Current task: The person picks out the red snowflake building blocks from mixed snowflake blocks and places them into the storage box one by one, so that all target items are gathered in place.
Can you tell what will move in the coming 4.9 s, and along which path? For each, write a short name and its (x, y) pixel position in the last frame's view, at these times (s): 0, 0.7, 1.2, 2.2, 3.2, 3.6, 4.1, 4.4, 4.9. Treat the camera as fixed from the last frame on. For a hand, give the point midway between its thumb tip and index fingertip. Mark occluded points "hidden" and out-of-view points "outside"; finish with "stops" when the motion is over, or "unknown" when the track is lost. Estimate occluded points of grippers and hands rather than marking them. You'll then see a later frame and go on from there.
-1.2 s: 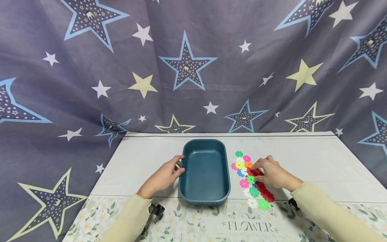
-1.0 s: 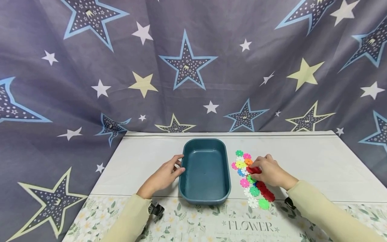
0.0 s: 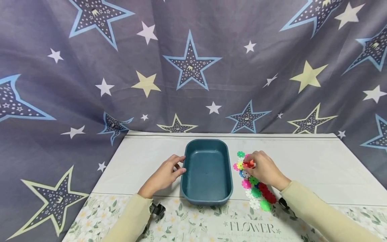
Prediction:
red snowflake block: (248, 165) (211, 162) (205, 161) (200, 156) stops
right hand: (239, 166) (205, 164) (199, 163) (198, 164) (221, 155) (246, 165) (256, 178) (249, 174) (247, 172)

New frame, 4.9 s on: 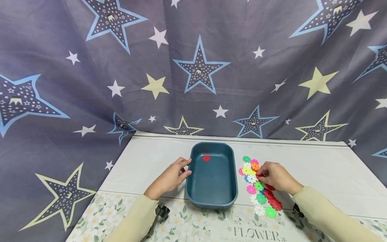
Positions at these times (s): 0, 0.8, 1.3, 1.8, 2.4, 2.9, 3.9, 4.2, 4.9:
red snowflake block: (260, 175) (253, 168) (217, 172) (208, 176) (207, 176) (205, 166) stops
right hand: (253, 177) (245, 170) (211, 174) (203, 178) (203, 174) (201, 173) (246, 168) (258, 178) (259, 185)

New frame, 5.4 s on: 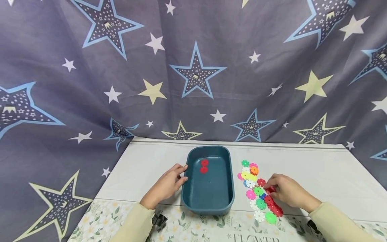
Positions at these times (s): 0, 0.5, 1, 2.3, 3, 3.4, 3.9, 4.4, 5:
red snowflake block: (270, 190) (270, 191) (260, 179) (207, 185) (202, 178) stops
right hand: (262, 190) (263, 191) (251, 182) (203, 186) (200, 181) (224, 173) (257, 181) (255, 183) (254, 182)

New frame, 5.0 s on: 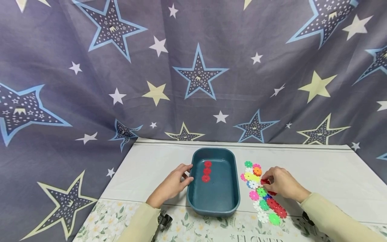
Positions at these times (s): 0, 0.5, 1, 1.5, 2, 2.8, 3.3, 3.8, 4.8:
red snowflake block: (265, 182) (250, 178) (221, 186) (210, 194) (209, 194) (205, 186) stops
orange snowflake block: (257, 171) (257, 171) (257, 171) (257, 171) (257, 171) (257, 171) (257, 170) (266, 172) hidden
right hand: (257, 183) (244, 180) (215, 188) (205, 195) (208, 193) (216, 171) (251, 169) (255, 174) (247, 169)

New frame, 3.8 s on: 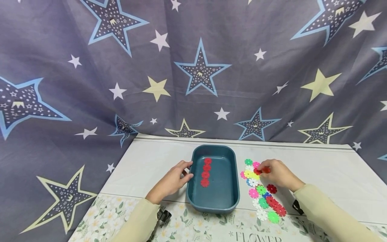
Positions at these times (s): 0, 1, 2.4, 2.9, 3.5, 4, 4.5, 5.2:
red snowflake block: (258, 171) (255, 166) (210, 196) (204, 191) stops
red snowflake block: (272, 189) (272, 189) (272, 189) (272, 189) (272, 189) (272, 189) (272, 189) (273, 180)
right hand: (255, 172) (248, 167) (206, 196) (206, 197) (230, 174) (269, 194) (267, 190) (264, 182)

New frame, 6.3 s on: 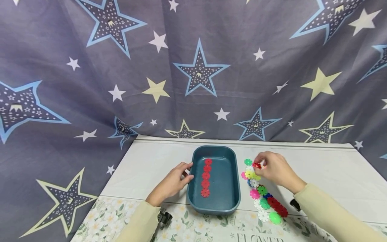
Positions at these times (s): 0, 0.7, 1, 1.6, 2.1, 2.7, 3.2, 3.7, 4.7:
red snowflake block: (257, 165) (218, 167) (218, 168) (218, 166) (218, 162) stops
red snowflake block: hidden hidden hidden hidden hidden hidden (261, 189) (261, 190) (262, 180)
green snowflake block: (262, 190) hidden hidden hidden hidden (261, 190) (270, 186) hidden hidden
right hand: (250, 167) (213, 168) (213, 170) (212, 169) (213, 156) (254, 187) (263, 187) (255, 191) (255, 182)

